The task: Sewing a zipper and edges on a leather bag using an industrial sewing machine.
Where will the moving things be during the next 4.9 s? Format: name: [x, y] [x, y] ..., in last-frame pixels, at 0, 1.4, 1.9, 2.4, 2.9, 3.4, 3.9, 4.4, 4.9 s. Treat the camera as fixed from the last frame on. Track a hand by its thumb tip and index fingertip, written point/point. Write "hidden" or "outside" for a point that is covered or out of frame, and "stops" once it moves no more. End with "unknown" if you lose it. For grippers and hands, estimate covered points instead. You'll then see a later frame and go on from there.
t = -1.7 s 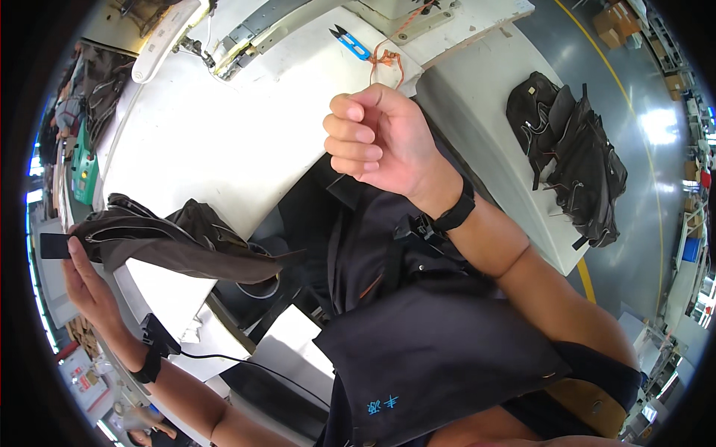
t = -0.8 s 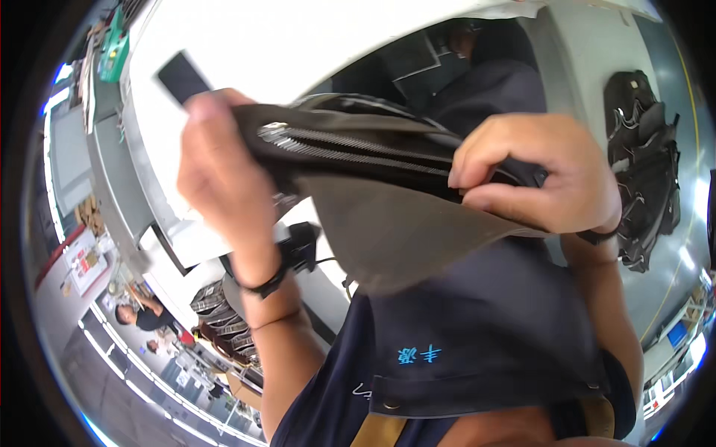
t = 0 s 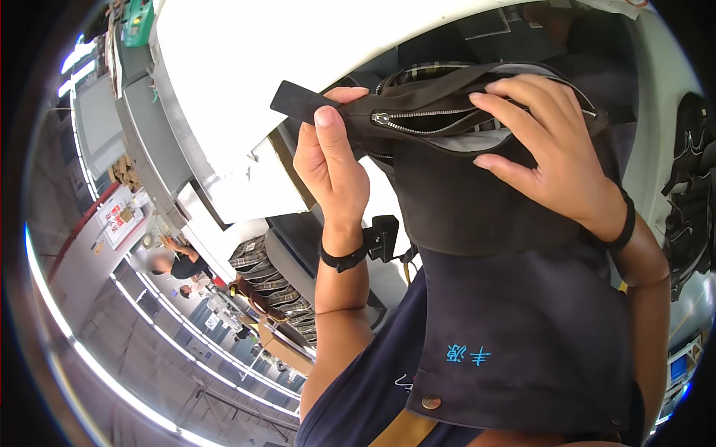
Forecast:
dark brown zippered bag: [464, 156] [497, 168] [497, 170] [500, 163] [502, 160] [506, 164] [496, 120] [505, 159] [507, 163]
left hand: [314, 115]/[349, 96] [373, 137]/[382, 112] [400, 142]/[405, 106] [438, 157]/[414, 111] [427, 150]/[404, 107] [433, 153]/[418, 111] [459, 170]/[462, 133] [453, 162]/[444, 125] [432, 144]/[428, 116]
right hand: [494, 154]/[488, 100] [476, 157]/[481, 138] [462, 146]/[440, 136] [453, 119]/[436, 130] [463, 106]/[448, 125] [463, 113]/[449, 130] [471, 156]/[456, 150] [468, 148]/[461, 143] [475, 163]/[461, 140]

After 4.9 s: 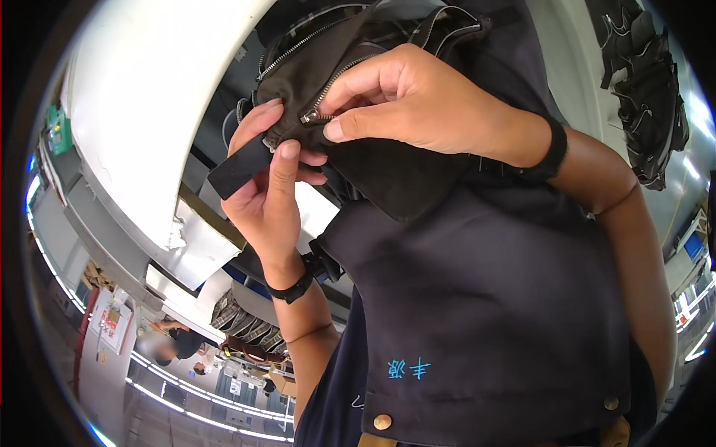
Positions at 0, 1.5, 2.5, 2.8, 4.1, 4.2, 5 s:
dark brown zippered bag: [380, 123] [69, 116] [143, 8] hidden hidden hidden hidden

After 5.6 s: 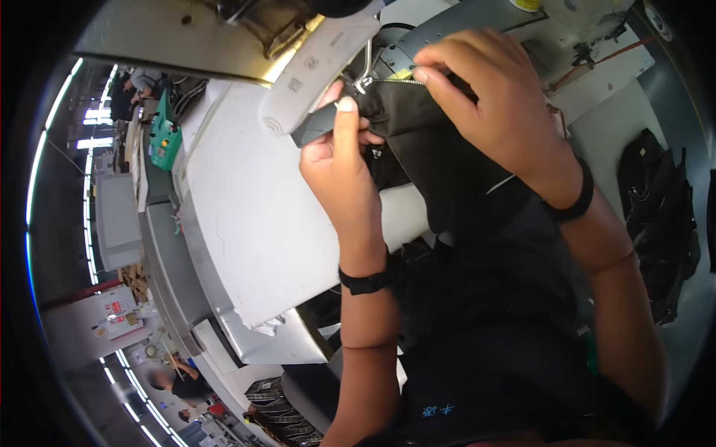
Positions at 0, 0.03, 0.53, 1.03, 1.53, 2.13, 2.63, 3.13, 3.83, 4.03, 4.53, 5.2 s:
dark brown zippered bag: [442, 140] [444, 137] [453, 132] [448, 137] [453, 140] [443, 145] [431, 153] [432, 150] [457, 149] [458, 142] [462, 122] [449, 137]
left hand: [345, 101]/[341, 86] [345, 99]/[342, 85] [347, 98]/[345, 85] [353, 107]/[338, 92] [356, 110]/[353, 99] [338, 114]/[345, 117] [328, 111]/[342, 127] [333, 105]/[352, 133] [356, 100]/[346, 83] [356, 101]/[349, 87] [355, 101]/[344, 90] [363, 110]/[343, 95]
right hand: [417, 75]/[428, 67] [419, 72]/[428, 62] [378, 67]/[396, 55] [383, 76]/[378, 77] [384, 84]/[380, 76] [371, 93]/[365, 91] [347, 106]/[353, 98] [351, 86]/[367, 78] [399, 99]/[405, 90] [399, 84]/[401, 81] [405, 182]/[401, 174] [386, 74]/[384, 74]

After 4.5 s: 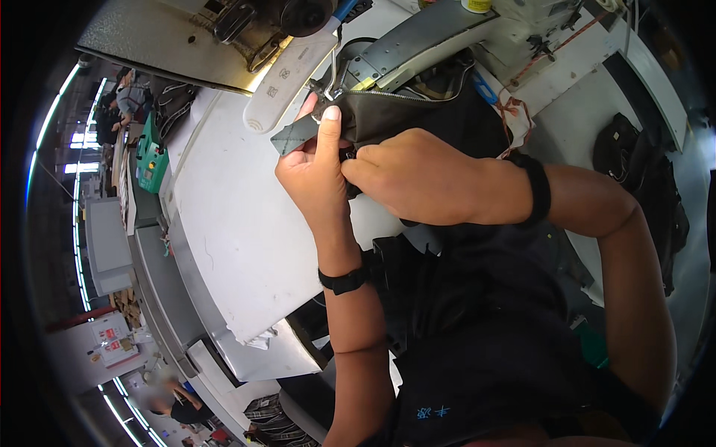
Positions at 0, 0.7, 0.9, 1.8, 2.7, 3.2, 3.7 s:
dark brown zippered bag: [425, 123] [413, 136] [417, 138] [420, 137] [418, 137] [415, 134] [413, 135]
left hand: [326, 111]/[317, 104] [333, 119]/[316, 107] [335, 114]/[314, 102] [331, 108]/[311, 101] [340, 109]/[315, 104] stops
right hand: [376, 182]/[371, 175] [351, 85]/[350, 85] [350, 86]/[351, 87] [350, 87]/[346, 83] [344, 85]/[344, 76] [347, 83]/[363, 72] [346, 81]/[362, 75]

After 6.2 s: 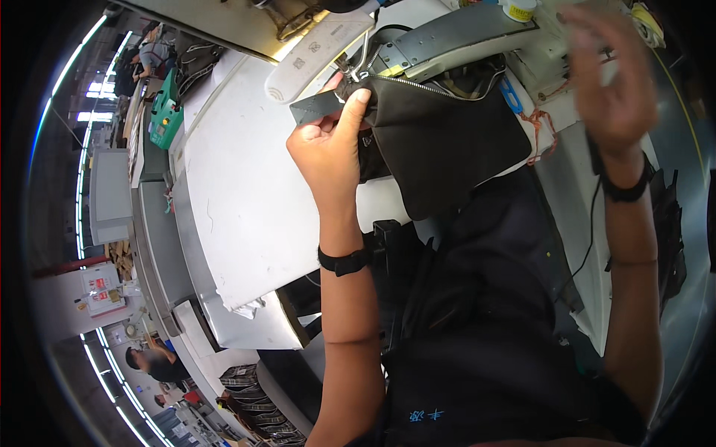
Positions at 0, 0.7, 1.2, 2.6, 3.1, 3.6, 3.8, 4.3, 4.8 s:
dark brown zippered bag: [436, 134] [435, 131] [438, 131] [428, 137] [414, 142] [425, 131] [446, 131] [429, 127] [429, 128]
left hand: [363, 94]/[339, 79] [361, 96]/[347, 86] [356, 93]/[348, 86] [336, 109]/[345, 102] [329, 98]/[339, 107] [351, 87]/[346, 95] [357, 82]/[356, 97] [345, 86]/[335, 73] [342, 86]/[339, 71]

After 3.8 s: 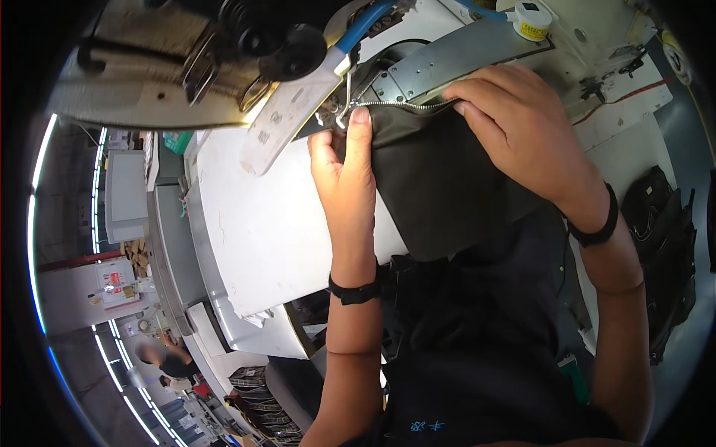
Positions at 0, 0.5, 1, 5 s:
dark brown zippered bag: [447, 168] [430, 163] [430, 163] [442, 159]
left hand: [354, 113]/[356, 125] [340, 119]/[333, 101] [338, 118]/[336, 99] [326, 128]/[334, 118]
right hand: [468, 110]/[460, 95] [394, 96]/[418, 91] [389, 90]/[429, 87] unknown

